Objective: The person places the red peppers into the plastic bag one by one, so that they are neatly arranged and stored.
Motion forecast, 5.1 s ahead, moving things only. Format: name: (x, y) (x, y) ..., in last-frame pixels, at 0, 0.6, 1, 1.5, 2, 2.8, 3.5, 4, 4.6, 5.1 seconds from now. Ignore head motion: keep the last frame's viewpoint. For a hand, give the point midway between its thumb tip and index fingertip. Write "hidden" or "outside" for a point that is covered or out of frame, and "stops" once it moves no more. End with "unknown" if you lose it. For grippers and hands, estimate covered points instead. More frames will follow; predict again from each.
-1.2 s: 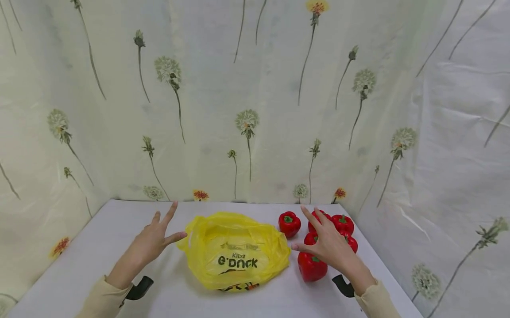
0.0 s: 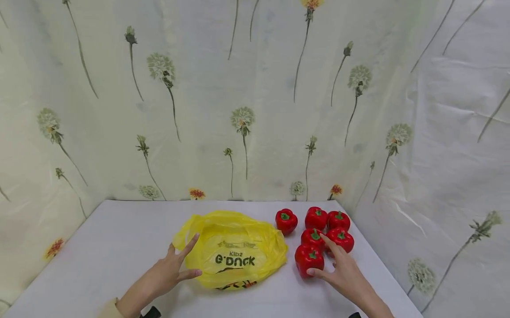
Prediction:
right hand: (320, 248) (320, 254) (320, 257) (318, 257) stops

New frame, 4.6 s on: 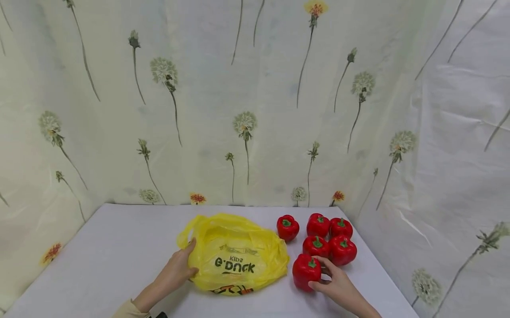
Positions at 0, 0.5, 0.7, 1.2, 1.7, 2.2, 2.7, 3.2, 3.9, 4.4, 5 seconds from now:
red bell pepper: (307, 272) (306, 272) (307, 272) (306, 273) (304, 271) (295, 264) (273, 246) (250, 227) (227, 223) (220, 230) (216, 237)
right hand: (317, 265) (317, 267) (317, 266) (316, 266) (313, 264) (304, 257) (283, 238) (263, 222) (241, 216) (233, 222) (230, 231)

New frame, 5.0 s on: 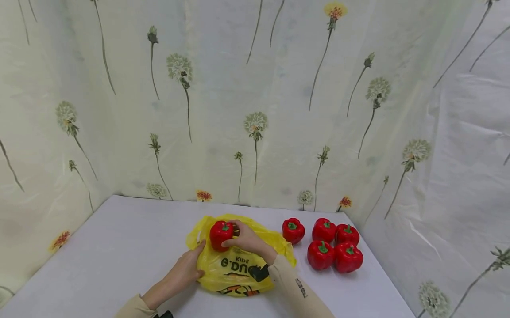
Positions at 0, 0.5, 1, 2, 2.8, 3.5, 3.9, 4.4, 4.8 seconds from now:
right hand: (235, 230) (235, 230) (237, 230) (252, 226) (284, 227) (323, 231) (331, 238) (335, 242) (334, 243)

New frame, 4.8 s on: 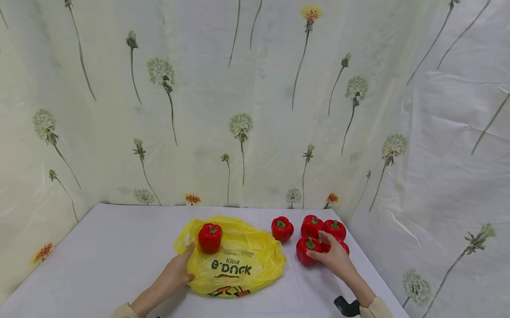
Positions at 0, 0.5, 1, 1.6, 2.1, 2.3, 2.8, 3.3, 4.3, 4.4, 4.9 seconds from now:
right hand: (321, 239) (317, 242) (320, 245) (316, 249) (317, 250) (316, 251) stops

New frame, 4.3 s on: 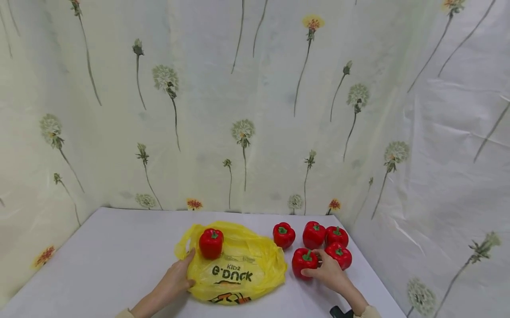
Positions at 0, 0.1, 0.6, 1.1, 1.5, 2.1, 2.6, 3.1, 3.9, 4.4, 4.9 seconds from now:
red bell pepper: (305, 263) (305, 263) (305, 263) (305, 263) (305, 263) (303, 260) (302, 254) (302, 250) (298, 244) (292, 242) (283, 238)
right hand: (314, 259) (314, 258) (314, 259) (314, 259) (314, 258) (313, 254) (311, 247) (311, 243) (308, 237) (303, 235) (294, 233)

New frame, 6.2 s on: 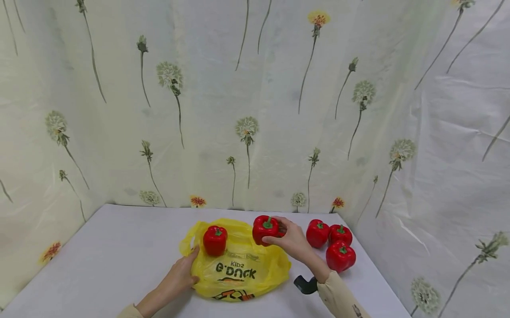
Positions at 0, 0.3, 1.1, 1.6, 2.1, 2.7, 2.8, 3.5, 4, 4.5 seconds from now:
red bell pepper: (266, 230) (257, 229) (243, 235) (240, 239) (239, 243) stops
right hand: (276, 225) (267, 224) (254, 229) (252, 234) (251, 237) (252, 234) (254, 233) (266, 229) (289, 226) (303, 225)

